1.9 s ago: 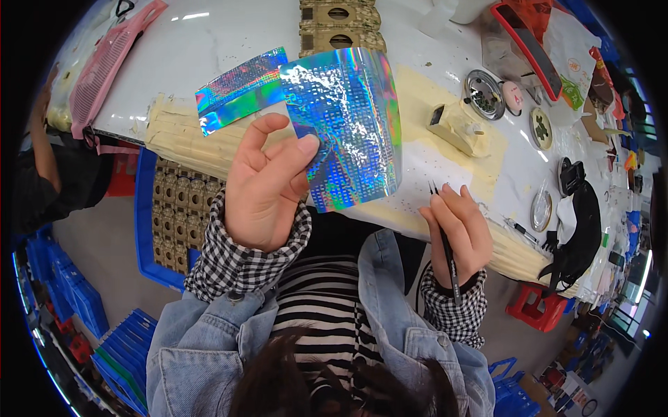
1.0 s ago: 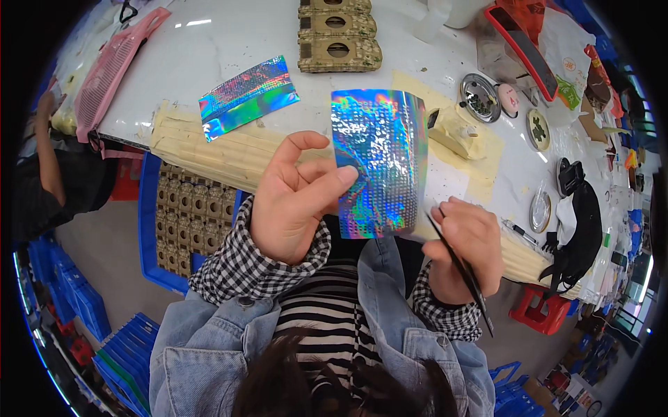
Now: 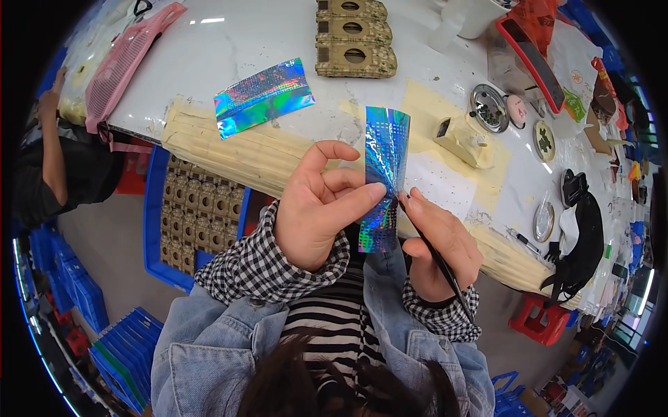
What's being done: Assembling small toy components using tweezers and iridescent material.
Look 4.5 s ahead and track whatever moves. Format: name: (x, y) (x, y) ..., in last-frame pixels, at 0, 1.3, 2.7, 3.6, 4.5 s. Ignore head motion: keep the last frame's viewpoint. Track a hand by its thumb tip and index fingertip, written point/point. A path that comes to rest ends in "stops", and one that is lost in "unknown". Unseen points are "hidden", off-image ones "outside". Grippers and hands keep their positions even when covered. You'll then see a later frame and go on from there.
perforated blue iridescent sticker sheet: (384, 177) (383, 175) (367, 146) (399, 170) (394, 173)
black tweezers: (438, 261) (425, 270) (443, 252) (432, 267) (430, 267)
left hand: (372, 192)/(355, 156) (373, 192)/(357, 156) (332, 157)/(320, 126) (376, 193)/(358, 152) (376, 196)/(358, 152)
right hand: (391, 246)/(409, 201) (382, 244)/(393, 209) (427, 225)/(438, 206) (388, 251)/(402, 218) (391, 245)/(399, 216)

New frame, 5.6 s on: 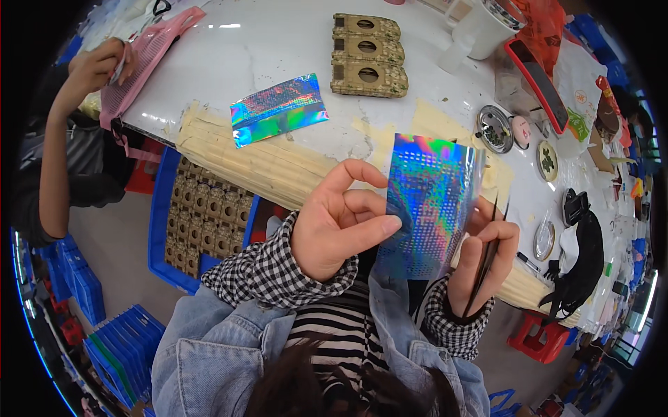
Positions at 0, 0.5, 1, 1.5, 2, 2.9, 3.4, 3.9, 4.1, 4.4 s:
perforated blue iridescent sticker sheet: (430, 206) (445, 198) (449, 196) (452, 196) (477, 202) (518, 228) stops
black tweezers: (486, 256) (492, 267) (494, 264) (494, 264) (511, 275) (520, 280) (511, 307) (436, 269) (444, 267) (444, 275)
pistachio nut: hidden hidden hidden hidden hidden hidden (201, 89) (394, 235) (403, 243) (405, 250)
left hand: (391, 224)/(382, 179) (386, 211)/(388, 182) (354, 179)/(350, 175) (180, 80)/(174, 77) (190, 58)/(189, 53) (197, 59)/(185, 61) (210, 95)/(204, 83) (383, 247)/(384, 226) (390, 253)/(395, 237) (391, 256)/(403, 240)
right hand: (469, 234)/(481, 237) (465, 235)/(488, 246) (472, 232)/(492, 247) (469, 233)/(491, 249) (496, 239)/(512, 257) (530, 247)/(532, 258) (535, 267)/(532, 253) (398, 249)/(409, 224) (407, 250)/(415, 231) (410, 257)/(416, 238)

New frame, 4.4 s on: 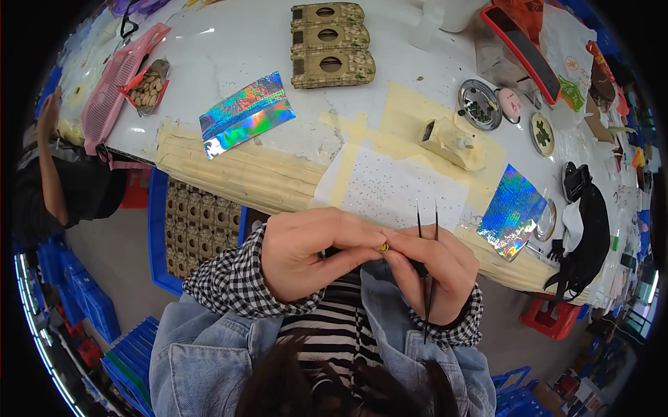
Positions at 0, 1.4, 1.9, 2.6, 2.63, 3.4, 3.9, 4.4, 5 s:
black tweezers: (429, 271) (437, 270) (428, 267) (413, 268) (412, 268) (438, 263) (494, 289) stops
pistachio nut: (383, 247) (397, 249) (389, 230) (387, 227) (386, 226) (391, 225) hidden hidden hidden
left hand: (369, 255)/(378, 238) (380, 260)/(382, 243) (375, 241)/(382, 226) (372, 234)/(382, 222) (372, 234)/(383, 223) (370, 224)/(382, 213) outside outside outside
right hand: (392, 253)/(394, 234) (398, 253)/(406, 238) (399, 241)/(403, 220) (400, 235)/(403, 213) (400, 235)/(403, 213) (416, 234)/(415, 215) (486, 261)/(484, 237) stops

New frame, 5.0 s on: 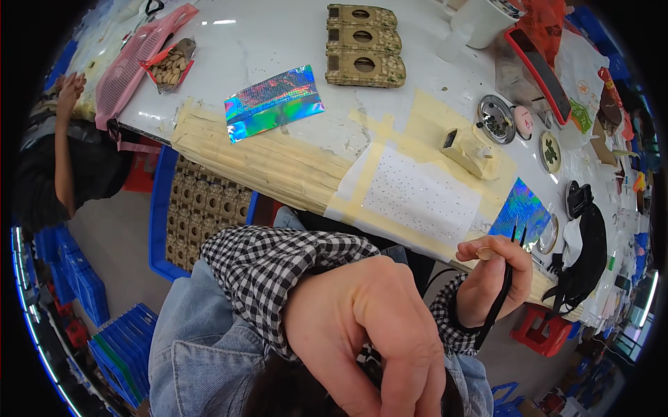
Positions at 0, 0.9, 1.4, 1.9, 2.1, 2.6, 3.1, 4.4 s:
black tweezers: (503, 288) (439, 285) (476, 285) (473, 274) (473, 270) (475, 263) (475, 268) (477, 318)
pistachio nut: hidden (428, 233) (426, 247) (419, 277) (419, 276) (422, 260) (424, 252) hidden
left hand: outside (405, 224)/(419, 212) (403, 236)/(412, 233) (404, 277)/(410, 268) (404, 283)/(417, 267) (407, 272)/(414, 254) (404, 256)/(417, 236) (272, 188)/(281, 190)
right hand: (498, 259)/(495, 239) (418, 260)/(402, 257) (420, 268)/(458, 266) (416, 288)/(454, 272) (419, 281)/(453, 267) (428, 261)/(453, 252) (430, 265)/(457, 255) (474, 355)/(491, 324)

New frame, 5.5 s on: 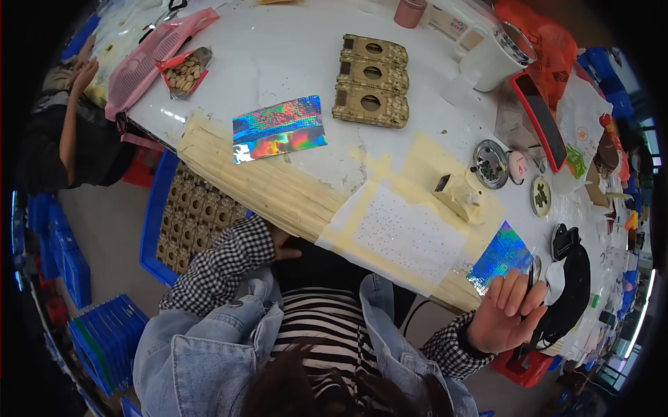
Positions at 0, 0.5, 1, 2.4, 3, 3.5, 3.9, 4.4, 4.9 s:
black tweezers: (529, 281) (525, 285) (520, 284) (426, 291) (442, 291) (420, 291) (439, 300) (441, 306) (439, 307)
pistachio nut with green kernel: hidden hidden hidden (393, 251) (396, 234) (395, 232) (399, 258) (399, 270) (394, 287)
left hand: (283, 242)/(287, 237) (188, 81)/(180, 80) (188, 82)/(183, 80) (383, 260)/(389, 244) (378, 233)/(393, 220) (379, 226)/(394, 216) (384, 253)/(394, 235) (383, 266)/(384, 236) (376, 286)/(384, 246)
right hand: (548, 308)/(526, 311) (541, 309)/(520, 314) (538, 310)/(516, 314) (402, 256)/(410, 243) (413, 256)/(422, 241) (404, 263)/(407, 247) (401, 270)/(421, 272) (396, 281)/(425, 292) (390, 296)/(417, 295)

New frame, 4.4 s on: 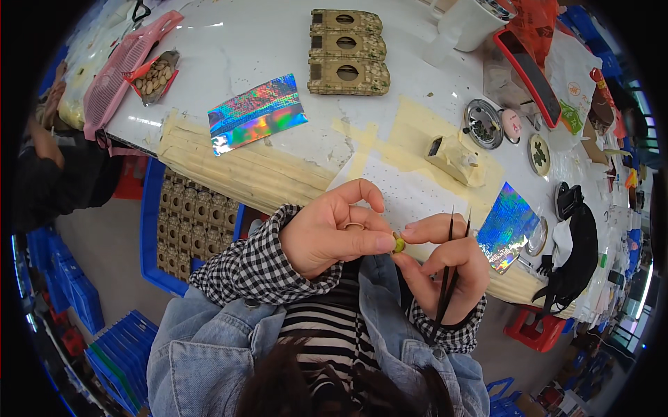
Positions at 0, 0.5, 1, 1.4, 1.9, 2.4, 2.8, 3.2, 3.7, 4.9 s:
black tweezers: (448, 278) (445, 279) (432, 366) (477, 300) (500, 294) (482, 321) (473, 323) (462, 336) (478, 329) (522, 298)
pistachio nut with green kernel: (399, 244) (395, 263) hidden hidden hidden hidden hidden hidden hidden hidden
left hand: (380, 241)/(378, 209) (376, 264)/(380, 220) (366, 238)/(384, 215) (352, 197)/(380, 202) (306, 232)/(305, 261) (282, 183)/(290, 186) (295, 155)/(302, 158) (294, 163)/(292, 162) (320, 146)/(314, 134) (183, 101)/(180, 101)
right hand: (396, 256)/(428, 265) (392, 273)/(421, 268) outside/(457, 407) (441, 369)/(484, 333) (488, 323)/(507, 297) (474, 341)/(492, 319) (465, 340)/(483, 320) (453, 347)/(469, 330) (464, 330)/(479, 319) (509, 282)/(519, 280)

